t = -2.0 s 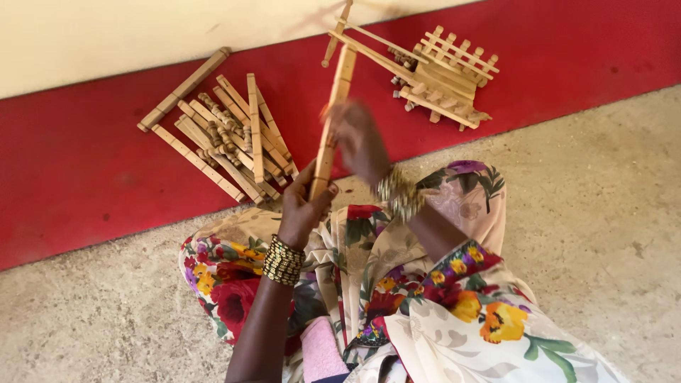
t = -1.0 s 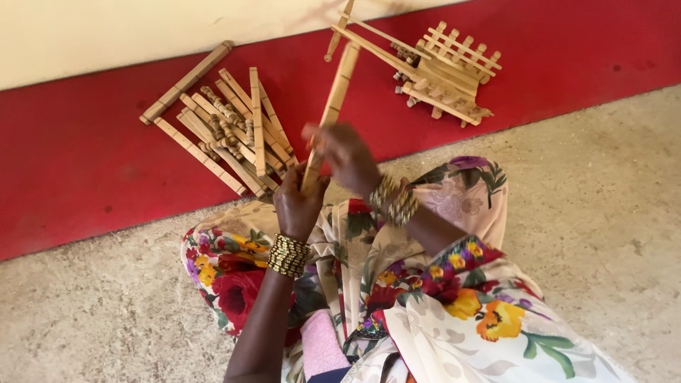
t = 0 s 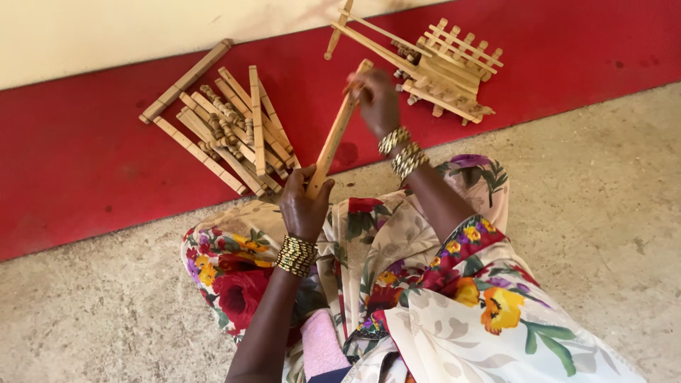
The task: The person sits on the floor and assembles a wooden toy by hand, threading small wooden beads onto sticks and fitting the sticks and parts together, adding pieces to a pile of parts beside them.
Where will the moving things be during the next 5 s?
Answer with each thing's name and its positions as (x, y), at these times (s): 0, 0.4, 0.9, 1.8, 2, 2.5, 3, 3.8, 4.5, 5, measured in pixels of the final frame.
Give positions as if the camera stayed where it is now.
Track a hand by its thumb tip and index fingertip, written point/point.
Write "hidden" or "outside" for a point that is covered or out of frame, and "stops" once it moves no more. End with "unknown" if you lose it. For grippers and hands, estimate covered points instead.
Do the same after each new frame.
grooved wooden stick: (339, 128) (327, 128) (329, 154) (335, 155) (336, 155) (324, 163) (311, 166) (316, 163) (318, 162) (312, 166)
small orange rag: (352, 88) (313, 154) hidden hidden hidden (335, 155) (307, 159) (346, 148) (354, 158) (327, 163)
left hand: (331, 180)/(312, 171) (320, 177)/(305, 167) (292, 163)/(289, 158) (276, 139)/(294, 130) (272, 142)/(290, 134) (299, 135)/(305, 124) (265, 132)/(282, 116) (282, 141)/(284, 124) (279, 139)/(283, 123) (275, 143)/(278, 127)
right hand: (349, 94)/(342, 87) (322, 150)/(317, 143) (305, 167)/(300, 159) (310, 166)/(304, 158) (310, 166)/(305, 161) (335, 145)/(331, 145) (310, 177)/(304, 151) (336, 148)/(337, 153) (346, 159)/(343, 156) (328, 157)/(323, 151)

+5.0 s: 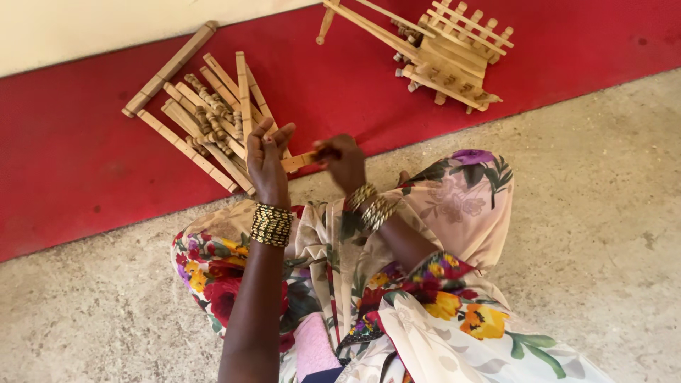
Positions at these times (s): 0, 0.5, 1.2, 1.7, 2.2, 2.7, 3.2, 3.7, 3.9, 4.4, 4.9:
grooved wooden stick: (306, 160) (310, 164) (313, 162) (300, 164) (308, 159) (329, 156) (318, 160) (309, 160) (315, 160) (310, 157) (303, 151)
small orange rag: (322, 154) (311, 153) (330, 148) (302, 157) (323, 154) (341, 149) (357, 145) (305, 157) (353, 147) (304, 156) (302, 150)
left hand: (266, 137)/(269, 119) (289, 134)/(286, 109) (272, 135)/(274, 106) (248, 131)/(262, 114) (261, 134)/(265, 119) (266, 137)/(279, 125) (273, 130)/(278, 114) (265, 127)/(272, 108) (270, 129)/(269, 113) (276, 119)/(281, 102) (260, 133)/(277, 128)
right hand: (324, 148)/(318, 142) (316, 151)/(314, 149) (330, 147)/(326, 146) (292, 179)/(289, 161) (322, 151)/(319, 149) (300, 157)/(296, 153) (352, 141)/(350, 140) (317, 155)/(307, 150) (347, 145)/(342, 140) (307, 165)/(302, 150) (305, 154)/(303, 136)

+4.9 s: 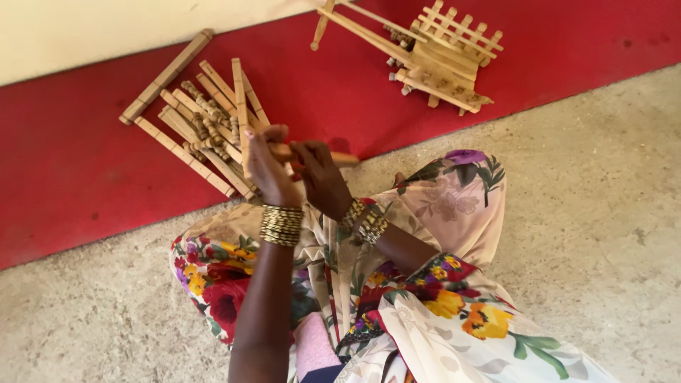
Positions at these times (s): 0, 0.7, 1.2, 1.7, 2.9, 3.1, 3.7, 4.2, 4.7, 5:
grooved wooden stick: (300, 154) (292, 160) (298, 158) (293, 158) (291, 159) (297, 159) (317, 160) (317, 163) (302, 158) (297, 162)
small orange rag: (299, 154) (296, 146) (321, 151) (311, 163) (300, 147) (311, 147) (315, 115) (319, 127) (313, 149) (309, 158)
left hand: (257, 137)/(274, 133) (251, 132)/(258, 122) (261, 130)/(271, 121) (257, 131)/(269, 124) (255, 134)/(268, 127) (258, 132)/(271, 124) (302, 133)/(307, 138) (305, 130)/(312, 136) (259, 125)/(283, 126) (275, 130)/(282, 124)
right hand: (302, 158)/(299, 140) (299, 163)/(291, 147) (327, 147)/(322, 137) (306, 174)/(302, 145) (303, 155)/(297, 149) (315, 147)/(310, 139) (330, 117)/(328, 110) (330, 127)/(324, 113) (318, 138)/(317, 126) (313, 158)/(310, 151)

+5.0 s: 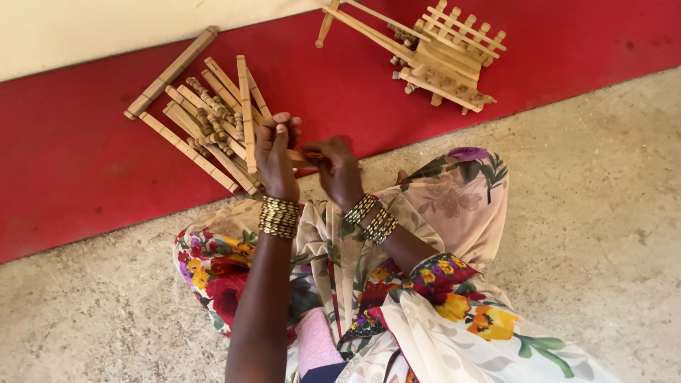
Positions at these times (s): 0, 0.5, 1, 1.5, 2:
grooved wooden stick: (300, 159) (303, 159) (303, 145) (302, 143) (295, 148)
small orange rag: (312, 155) (295, 161) (338, 153) (324, 145) (316, 154)
left hand: (279, 126)/(286, 121) (267, 126)/(274, 121) (268, 113)/(269, 111) (267, 127)/(289, 128) (252, 126)/(263, 129)
right hand: (316, 156)/(313, 148) (311, 162)/(304, 147) (330, 154)/(332, 139) (321, 147)/(318, 141) (316, 149)/(315, 139)

